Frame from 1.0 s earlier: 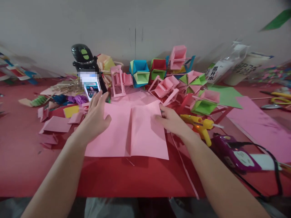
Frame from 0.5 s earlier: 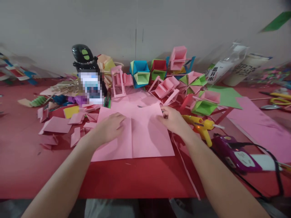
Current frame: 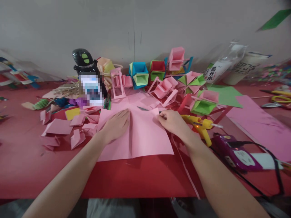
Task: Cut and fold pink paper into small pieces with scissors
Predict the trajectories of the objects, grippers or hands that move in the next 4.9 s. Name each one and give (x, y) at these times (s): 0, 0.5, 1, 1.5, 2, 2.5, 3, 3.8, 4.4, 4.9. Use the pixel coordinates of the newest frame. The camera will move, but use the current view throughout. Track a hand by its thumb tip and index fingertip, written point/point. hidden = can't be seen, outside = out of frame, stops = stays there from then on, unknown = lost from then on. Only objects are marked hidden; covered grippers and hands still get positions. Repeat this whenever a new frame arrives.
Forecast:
pink paper sheet: (135, 133) (135, 131) (138, 130) (137, 127) (137, 126) (137, 126) (137, 126) (136, 122) stops
left hand: (127, 120)/(129, 112) (127, 119)/(129, 111) (127, 127)/(129, 117) (129, 121)/(130, 116) (129, 119)/(129, 110) stops
right hand: (159, 117)/(163, 122) (153, 117)/(160, 123) (160, 109)/(160, 111) (159, 111)/(159, 108) (160, 113)/(160, 105) (161, 115)/(160, 112) (162, 117)/(161, 115) (158, 113)/(160, 113) (158, 117)/(159, 115) (158, 118)/(158, 116)

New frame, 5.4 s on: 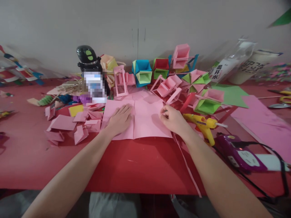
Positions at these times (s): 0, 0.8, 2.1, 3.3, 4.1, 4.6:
pink paper sheet: (138, 120) (137, 117) (137, 116) (140, 95) (136, 130) (139, 134)
left hand: (130, 115)/(132, 107) (129, 113)/(130, 106) (126, 113)/(128, 105) (113, 109)/(108, 114) (119, 113)/(123, 112) (124, 112)/(127, 115)
right hand: (161, 117)/(161, 115) (159, 114)/(162, 114) (157, 114)/(158, 111) (169, 100)/(166, 98) (165, 109)/(155, 105) (156, 108)/(159, 108)

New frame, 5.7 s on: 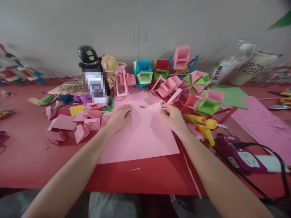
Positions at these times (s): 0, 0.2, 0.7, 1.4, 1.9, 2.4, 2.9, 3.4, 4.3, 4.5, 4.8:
left hand: (130, 112)/(133, 111) (129, 112)/(130, 107) (128, 111)/(126, 104) (127, 109)/(126, 105) (128, 109)/(127, 103) stops
right hand: (160, 110)/(158, 108) (161, 110)/(159, 111) (162, 112)/(164, 117) (159, 109)/(159, 111) (160, 111)/(160, 114) (160, 111)/(161, 115) (160, 112)/(160, 116) (159, 110)/(163, 117) stops

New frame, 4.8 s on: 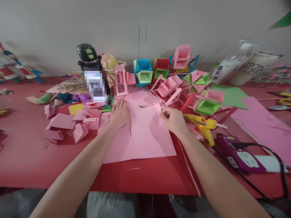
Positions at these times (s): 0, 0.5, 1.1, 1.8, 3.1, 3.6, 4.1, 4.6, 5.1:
pink paper sheet: (138, 133) (138, 133) (139, 132) (138, 133) (139, 131) (139, 132) (154, 129) (155, 126) (159, 113)
left hand: (127, 108)/(126, 102) (127, 108)/(126, 102) (124, 106)/(127, 102) (127, 122)/(130, 114) (129, 122)/(131, 111) (130, 123)/(131, 111) (131, 123)/(131, 111) (130, 123)/(131, 111) (128, 120)/(131, 113)
right hand: (161, 113)/(163, 118) (161, 113)/(163, 118) (160, 110)/(163, 116) (160, 111)/(160, 114) (159, 114)/(164, 120) (160, 116)/(168, 123) (162, 119)/(172, 127) (163, 116)/(167, 121) (171, 108)/(176, 117)

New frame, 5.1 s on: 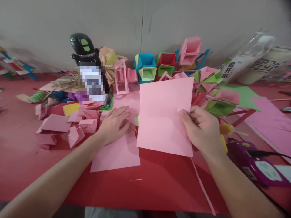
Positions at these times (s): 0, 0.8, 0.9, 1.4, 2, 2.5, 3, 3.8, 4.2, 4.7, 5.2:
pink paper sheet: (165, 116) (158, 117) (156, 118) (144, 114) (157, 113) (135, 113) (131, 107) (129, 102) (125, 93) (127, 89) (127, 94)
pink paper sheet: (116, 147) (114, 154) stops
teal-handled scissors: hidden hidden hidden (171, 116) (171, 116) (171, 116) (167, 118) (164, 115) (169, 117) (171, 120) (170, 120)
left hand: (129, 122)/(133, 115) (137, 123)/(133, 120) (136, 122)/(132, 119) (135, 120)/(132, 118) (138, 117)/(135, 105) (126, 114)/(120, 101) (122, 110)/(119, 106) (115, 107)/(113, 106) (114, 106)/(112, 98) (116, 101)/(111, 93) (117, 101)/(110, 91)
right hand: (180, 111)/(185, 121) (173, 111)/(173, 117) (172, 111)/(172, 110) (161, 127)/(158, 110) (173, 114)/(166, 106) (163, 122)/(157, 111) (171, 121)/(167, 116) (162, 120)/(161, 114) (159, 122)/(165, 119) (164, 119)/(167, 127) (163, 120)/(166, 126)

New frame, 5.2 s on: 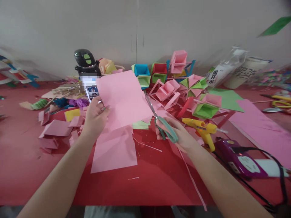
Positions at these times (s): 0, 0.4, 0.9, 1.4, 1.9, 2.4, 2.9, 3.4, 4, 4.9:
pink paper sheet: (124, 100) (126, 100) (126, 101) (126, 101) (127, 102) (128, 102) (137, 113) (141, 116) stops
teal-handled scissors: (160, 121) (159, 121) (158, 122) (158, 122) (158, 123) (167, 118) (165, 118) (167, 115) stops
left hand: (115, 106)/(110, 98) (117, 107)/(111, 98) (116, 109)/(111, 98) (117, 107)/(111, 99) (118, 108)/(111, 99) (118, 109)/(111, 99) (126, 118)/(120, 103) (129, 122)/(126, 106) stops
right hand: (155, 122)/(159, 127) (155, 122)/(159, 128) (154, 122)/(157, 128) (153, 122)/(158, 129) (151, 125)/(157, 128) (159, 118)/(161, 123) (160, 118)/(161, 123) (163, 116)/(163, 120) (161, 118)/(163, 122) (161, 116)/(163, 123)

